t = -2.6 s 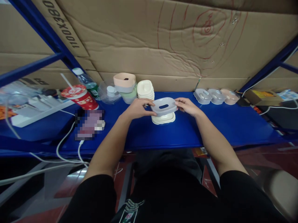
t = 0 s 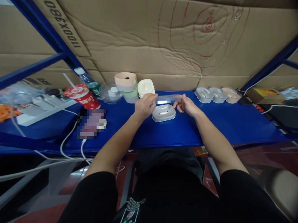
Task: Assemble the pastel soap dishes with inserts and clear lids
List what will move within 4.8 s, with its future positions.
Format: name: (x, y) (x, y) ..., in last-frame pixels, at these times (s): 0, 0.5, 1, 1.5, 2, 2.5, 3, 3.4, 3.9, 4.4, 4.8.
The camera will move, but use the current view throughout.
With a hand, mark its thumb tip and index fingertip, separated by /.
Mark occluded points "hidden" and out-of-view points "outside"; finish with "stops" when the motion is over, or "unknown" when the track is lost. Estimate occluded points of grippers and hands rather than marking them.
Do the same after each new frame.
grey slotted soap dish insert: (164, 113) (164, 115) (164, 114) (164, 113) (174, 106) (188, 96) stops
clear plastic lid: (167, 99) (164, 108) (163, 110) (164, 109) (174, 102) (188, 93) stops
cream soap dish base: (146, 86) (146, 86) (146, 86) (146, 86) (146, 86) (146, 86) (146, 89) (146, 89) (163, 98) (162, 114) (162, 114)
left hand: (152, 100)/(154, 95) (162, 118)/(163, 102) (160, 119)/(163, 105) (160, 119)/(162, 103) (160, 117)/(160, 100) (159, 112)/(158, 101) (151, 102)/(146, 91) (148, 99)/(146, 94) (156, 105)/(154, 104) (136, 87)/(127, 80) (130, 86)/(119, 80)
right hand: (181, 93)/(170, 98) (173, 103)/(168, 99) (170, 106)/(167, 103) (168, 119)/(164, 102) (174, 112)/(178, 96) (173, 104)/(175, 95) (173, 107)/(174, 99) (173, 106)/(174, 97) (175, 98)/(174, 96) (169, 112)/(169, 107) (169, 112)/(169, 108)

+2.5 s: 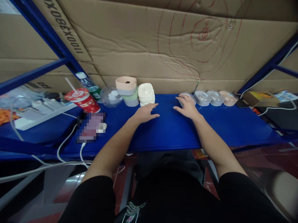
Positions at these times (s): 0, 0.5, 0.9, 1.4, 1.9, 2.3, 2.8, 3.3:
cream soap dish base: (146, 90) (146, 92) (147, 92) (163, 101) (163, 117) (163, 117) (164, 121) (164, 121)
pink slotted soap dish insert: (126, 83) (126, 83) (126, 83) (126, 83) (127, 83) (125, 79) (164, 107) (164, 115)
left hand: (159, 115)/(158, 104) (151, 105)/(146, 94) (148, 102)/(147, 98) (156, 108)/(154, 107) (137, 91)/(128, 84) (131, 90)/(120, 83) (157, 116)/(154, 107) (156, 123)/(158, 113)
right hand: (173, 107)/(175, 98) (173, 109)/(173, 102) (173, 109)/(174, 100) (175, 101)/(174, 99) (169, 114)/(169, 110) (169, 115)/(169, 110) (175, 99)/(172, 104) (171, 112)/(172, 111)

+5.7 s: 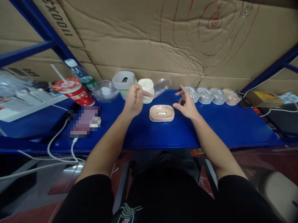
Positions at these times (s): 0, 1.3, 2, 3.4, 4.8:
pink slotted soap dish insert: (162, 113) (163, 114) (176, 96) stops
clear plastic lid: (158, 88) (164, 110) (176, 94) stops
cream soap dish base: (146, 86) (146, 86) (146, 87) (160, 113) hidden
grey slotted soap dish insert: (124, 80) (124, 80) (124, 80) (125, 80) (161, 111)
left hand: (147, 90)/(145, 94) (160, 121)/(161, 103) (155, 106)/(154, 95) (131, 88)/(120, 80) (152, 116)/(156, 107)
right hand: (171, 104)/(177, 86) (167, 107)/(168, 104) (174, 105)/(177, 94) (167, 113)/(164, 110) (166, 114)/(168, 109)

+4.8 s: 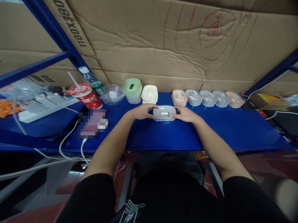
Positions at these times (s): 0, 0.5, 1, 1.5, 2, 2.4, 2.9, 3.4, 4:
clear plastic lid: (112, 94) (112, 94) (114, 93) (115, 92) (131, 80) (166, 100) (164, 105) (165, 109) (164, 111)
left hand: (155, 118)/(159, 110) (133, 96)/(132, 91) (119, 101)/(118, 97) (112, 93)/(113, 90) (129, 89)/(126, 80) (157, 104)/(161, 96) (158, 103)/(159, 94) unknown
right hand: (168, 116)/(170, 111) (168, 116)/(170, 111) (169, 117)/(169, 111) (169, 117)/(169, 111) (170, 111)/(172, 103) (173, 107)/(177, 95) (171, 107)/(174, 113) (174, 106)/(176, 118) (172, 109)/(177, 120)

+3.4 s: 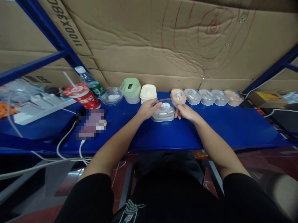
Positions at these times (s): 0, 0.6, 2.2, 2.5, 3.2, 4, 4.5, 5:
grey slotted soap dish insert: (163, 115) (163, 115) (249, 119) (245, 118) stops
clear plastic lid: (164, 108) (163, 110) (250, 115) (246, 115) stops
cream soap dish base: (148, 92) (148, 92) (148, 92) (148, 92) (149, 91) (160, 120) (164, 120) (164, 120)
clear plastic lid: (112, 96) (112, 96) (113, 93) (114, 93) (121, 80) (158, 96) (164, 101) (151, 92)
right hand: (174, 104)/(175, 117) (171, 108)/(176, 119) (231, 109)/(232, 103) (200, 107)/(199, 104) (152, 98)/(151, 97) (151, 127)/(157, 120) (168, 106)/(169, 97) (164, 113)/(163, 101)

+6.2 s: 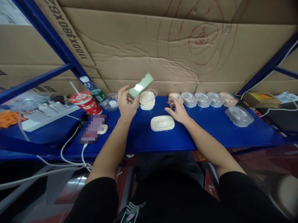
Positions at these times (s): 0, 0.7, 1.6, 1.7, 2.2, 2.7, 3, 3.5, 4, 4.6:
green slotted soap dish insert: (141, 86) (163, 122) (162, 121) stops
clear plastic lid: (149, 94) (149, 94) (151, 93) (154, 94) (161, 103) (162, 115) stops
left hand: (138, 95)/(133, 90) (158, 118)/(156, 121) (150, 104)/(148, 102) (151, 104)/(147, 101) (154, 106)/(150, 103) (156, 109)/(156, 114) (156, 111)/(155, 116) (156, 111)/(156, 114) (157, 113)/(156, 113) (157, 113)/(154, 114)
right hand: (165, 109)/(167, 96) (165, 117)/(165, 117) (165, 115)/(165, 112) (165, 114)/(166, 108) (169, 105)/(170, 101) (167, 109)/(174, 117) (166, 112)/(173, 119) (166, 111)/(173, 119) (165, 114)/(173, 117) (164, 113)/(164, 113)

